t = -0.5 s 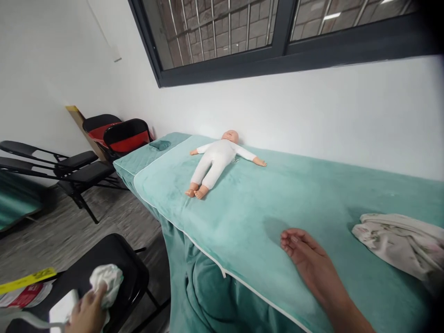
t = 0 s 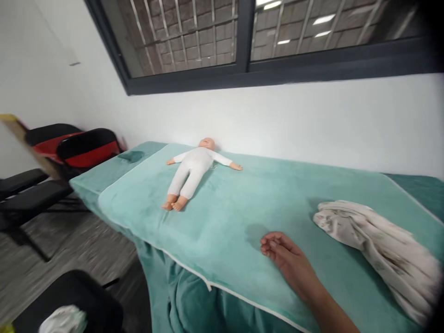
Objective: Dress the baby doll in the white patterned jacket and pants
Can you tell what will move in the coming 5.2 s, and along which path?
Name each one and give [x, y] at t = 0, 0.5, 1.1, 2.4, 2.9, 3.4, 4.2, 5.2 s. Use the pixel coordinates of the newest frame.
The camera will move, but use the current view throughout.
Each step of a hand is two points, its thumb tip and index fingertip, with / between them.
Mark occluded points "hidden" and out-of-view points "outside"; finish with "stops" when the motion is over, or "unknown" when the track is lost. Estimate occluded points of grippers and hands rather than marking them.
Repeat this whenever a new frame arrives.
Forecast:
white patterned baby jacket: [361, 229] [361, 229] [371, 216] [266, 224] [257, 215] [237, 183] [203, 193] [218, 202]
white patterned baby pants: [406, 273] [406, 273] outside [314, 217] [291, 234] [265, 226] [286, 236] [334, 254]
right hand: [272, 240]/[267, 240] [371, 244]/[367, 235] [368, 197]/[365, 199] [265, 203]/[264, 207] [284, 200]/[281, 206] [248, 163]/[236, 163] [243, 237]/[244, 214] [347, 260]/[351, 246]

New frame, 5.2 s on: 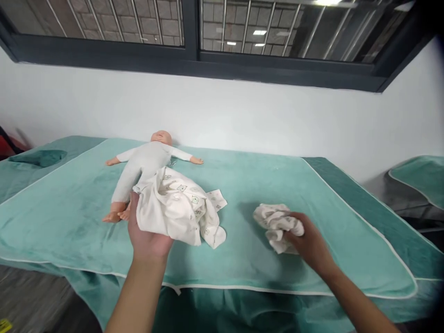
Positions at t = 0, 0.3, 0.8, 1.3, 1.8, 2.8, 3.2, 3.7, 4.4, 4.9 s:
white patterned baby jacket: [177, 205] [191, 204] [203, 203] [208, 210] [230, 209] [225, 194] [226, 209] [222, 210] [221, 195] [222, 197]
white patterned baby pants: [279, 227] [304, 205] [308, 204] stops
left hand: [132, 191]/[151, 175] [154, 184]/[169, 170] [180, 172]/[196, 165] [186, 186]/[195, 176] [211, 200]/[214, 175] [152, 176]/[162, 163] [170, 186]/[173, 177] [200, 192]/[202, 183] [206, 178]/[198, 171] [207, 179]/[199, 172]
right hand: [287, 228]/[288, 217] [309, 209]/[314, 200] [263, 200]/[260, 174] [231, 166]/[234, 166] [238, 156]/[227, 165] [293, 173]/[280, 167] [269, 186]/[260, 182] [234, 191]/[235, 191] [234, 180]/[234, 175] [233, 181]/[233, 175]

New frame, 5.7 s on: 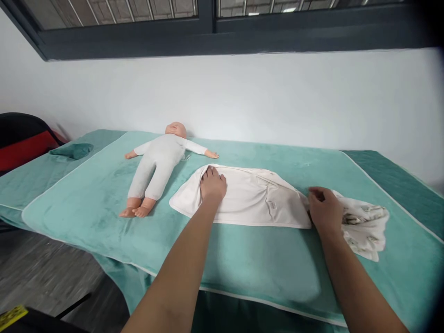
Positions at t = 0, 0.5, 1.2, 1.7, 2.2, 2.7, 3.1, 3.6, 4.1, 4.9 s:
right hand: [311, 193]/[308, 188] [301, 192]/[304, 199] [307, 182]/[311, 182] [318, 173]/[319, 168] [318, 170]/[319, 169] [301, 178]/[302, 168] [300, 174]/[305, 167] [301, 173]/[304, 163] [303, 175]/[305, 167] [283, 177]/[279, 172]

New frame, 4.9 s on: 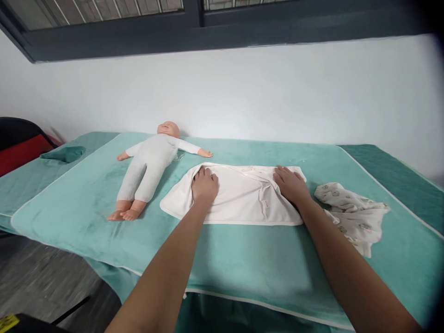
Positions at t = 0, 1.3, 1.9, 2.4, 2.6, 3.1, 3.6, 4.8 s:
white patterned baby jacket: [237, 195] [237, 195] [229, 197] [226, 199] [226, 200] [225, 198] [228, 202] [245, 197]
left hand: [213, 175]/[210, 170] [209, 178]/[215, 171] [243, 228]/[247, 224] [250, 237]/[247, 237] [245, 231]/[243, 236] [238, 223]/[238, 231] [173, 207]/[164, 202] [175, 196]/[176, 187]
right hand: [277, 175]/[274, 170] [211, 180]/[209, 168] [205, 177]/[207, 167] [206, 176]/[205, 168] [207, 178]/[208, 169] [226, 174]/[223, 172] [216, 184]/[216, 173] [208, 180]/[209, 166]

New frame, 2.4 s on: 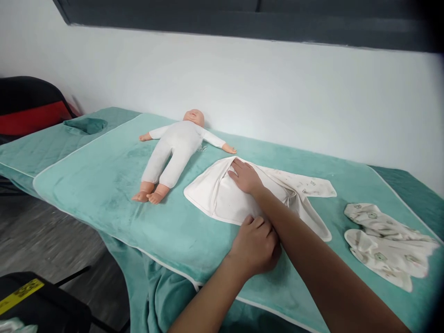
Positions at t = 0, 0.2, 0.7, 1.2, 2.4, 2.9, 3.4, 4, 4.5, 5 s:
white patterned baby jacket: [254, 198] [253, 199] [253, 197] [255, 202] [273, 199] [272, 198] [271, 198] [270, 200] [271, 200] [262, 202]
left hand: [279, 241]/[273, 241] [274, 234]/[270, 238] [266, 224]/[265, 232] [198, 196]/[188, 189] [198, 186]/[200, 176] [203, 189]/[213, 178] [208, 186]/[211, 179] [228, 179]/[226, 172] [225, 188]/[230, 181] [237, 204]/[229, 216]
right hand: [230, 171]/[229, 163] [232, 173]/[231, 163] [254, 173]/[248, 170] [240, 180]/[239, 170] [231, 175]/[234, 161] [234, 172]/[231, 163] [233, 176]/[229, 166] [228, 176]/[228, 166] [234, 171]/[233, 166] [245, 172]/[244, 164]

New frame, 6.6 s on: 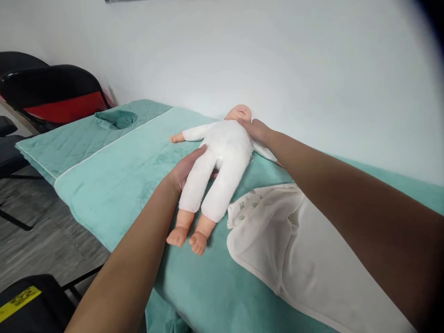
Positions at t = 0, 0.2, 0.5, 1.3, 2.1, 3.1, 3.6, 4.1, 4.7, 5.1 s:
white patterned baby jacket: [305, 254] [305, 254] [305, 254] [305, 254] [320, 273] [357, 282] [345, 263] [333, 250] outside outside
baby doll: [225, 150] [228, 149] [287, 147] [405, 255] outside outside [381, 250] [399, 258] [397, 267] [391, 267]
left hand: [209, 146]/[220, 156] [211, 148]/[221, 155] [268, 155]/[273, 152] [439, 291]/[376, 238] [352, 249]/[343, 227] [324, 223]/[321, 223] [329, 231]/[326, 213] [324, 225]/[322, 215] outside outside
right hand: [238, 118]/[246, 121] [238, 117]/[243, 125] [297, 98]/[288, 111] [397, 168]/[404, 152] [315, 193]/[305, 181] [345, 208]/[334, 198] outside/[438, 236] outside/[436, 220] [438, 249]/[397, 221] [436, 250]/[393, 220]

